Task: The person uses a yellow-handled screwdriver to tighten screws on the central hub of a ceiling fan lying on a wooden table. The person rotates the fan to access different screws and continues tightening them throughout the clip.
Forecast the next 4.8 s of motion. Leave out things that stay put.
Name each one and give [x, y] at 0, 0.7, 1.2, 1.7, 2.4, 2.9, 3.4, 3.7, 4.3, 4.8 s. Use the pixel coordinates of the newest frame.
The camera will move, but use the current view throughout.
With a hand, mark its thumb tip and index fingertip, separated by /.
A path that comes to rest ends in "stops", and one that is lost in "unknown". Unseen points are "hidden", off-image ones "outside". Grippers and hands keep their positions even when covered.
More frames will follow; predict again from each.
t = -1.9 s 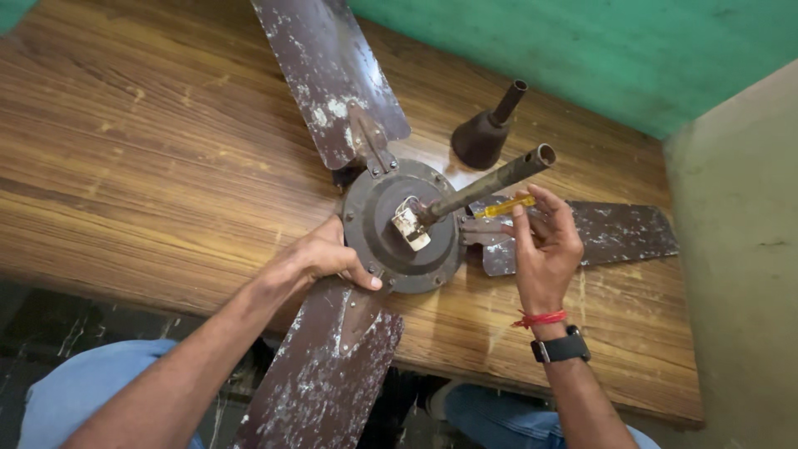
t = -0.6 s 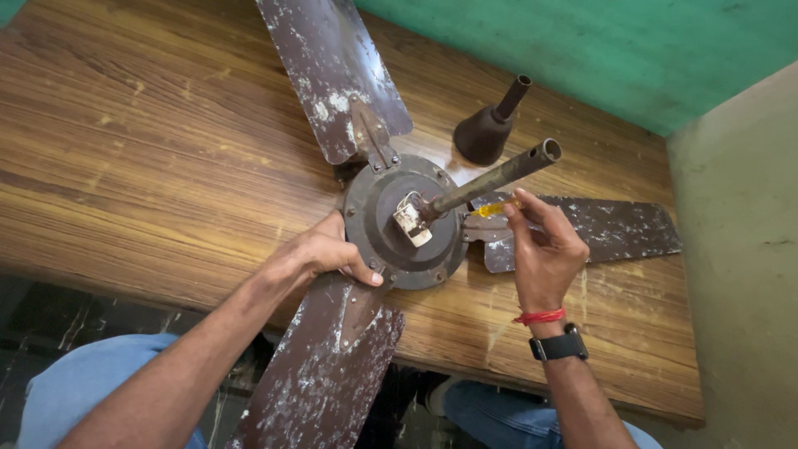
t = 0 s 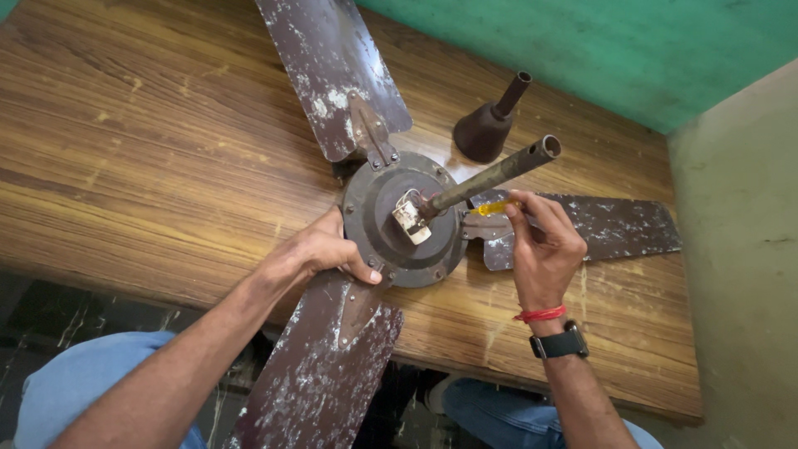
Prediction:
right hand: [510, 209]/[515, 192] [502, 204]/[510, 182] [514, 195]/[521, 174] [512, 194]/[520, 177] [513, 194]/[520, 181] [514, 195]/[521, 182] [517, 193]/[523, 180] stops

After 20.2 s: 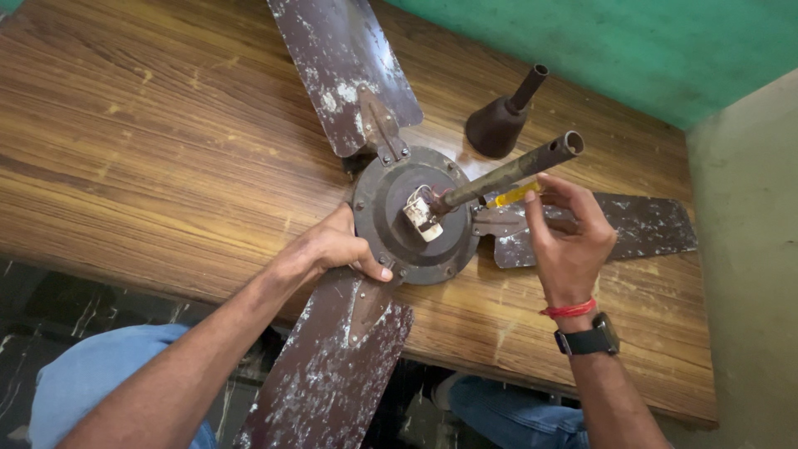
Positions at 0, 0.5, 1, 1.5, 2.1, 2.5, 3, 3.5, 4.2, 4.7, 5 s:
yellow-handled screwdriver: [512, 196] [514, 195] [512, 195] [511, 195] [513, 193] [512, 193] [514, 196] [536, 222] [506, 225] [472, 300] [482, 290]
small metal screw: hidden hidden hidden hidden hidden hidden hidden [476, 218] [478, 216] [444, 317] [437, 314]
right hand: [531, 192]/[542, 173] [530, 194]/[543, 172] [530, 193]/[543, 173] [525, 195]/[537, 176] [532, 193]/[543, 173] [531, 191]/[541, 171] [530, 194]/[541, 170] [559, 197]/[545, 184] [484, 222]/[486, 212] [453, 323]/[442, 315] [442, 324]/[436, 315]

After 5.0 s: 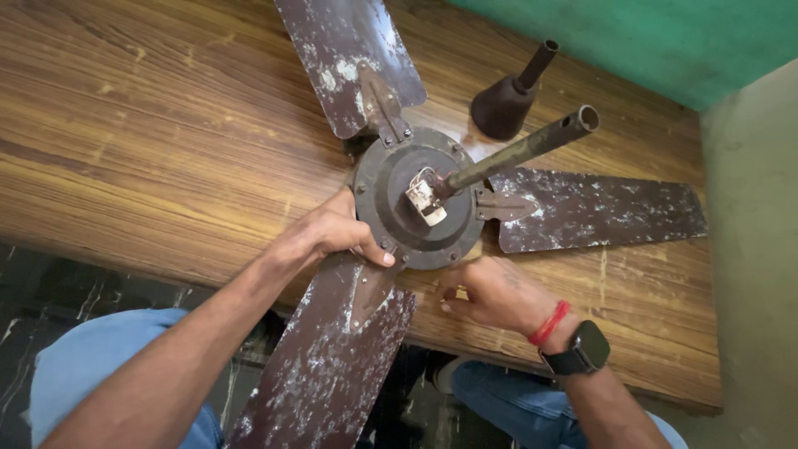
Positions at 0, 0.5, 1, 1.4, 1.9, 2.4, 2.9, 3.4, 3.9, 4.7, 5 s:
yellow-handled screwdriver: [487, 277] [502, 263] [515, 251] [525, 245] [487, 253] [447, 244] [433, 251] [426, 256] stops
left hand: [385, 257]/[394, 216] [384, 259]/[393, 225] [384, 258]/[393, 216] [384, 260]/[395, 220] [385, 260]/[395, 224] [383, 259]/[391, 220] [384, 259]/[390, 233] [385, 260]/[389, 233] [385, 261]/[397, 224] [387, 259]/[394, 228] [386, 260]/[392, 231]
right hand: [446, 311]/[440, 301] [445, 310]/[439, 296] [500, 252]/[488, 244] [515, 248]/[513, 231] [493, 255]/[471, 228] [455, 248]/[461, 221] [443, 255]/[437, 224] [437, 260]/[420, 236] [433, 263]/[433, 231] [436, 269]/[446, 247] [442, 266]/[453, 248]

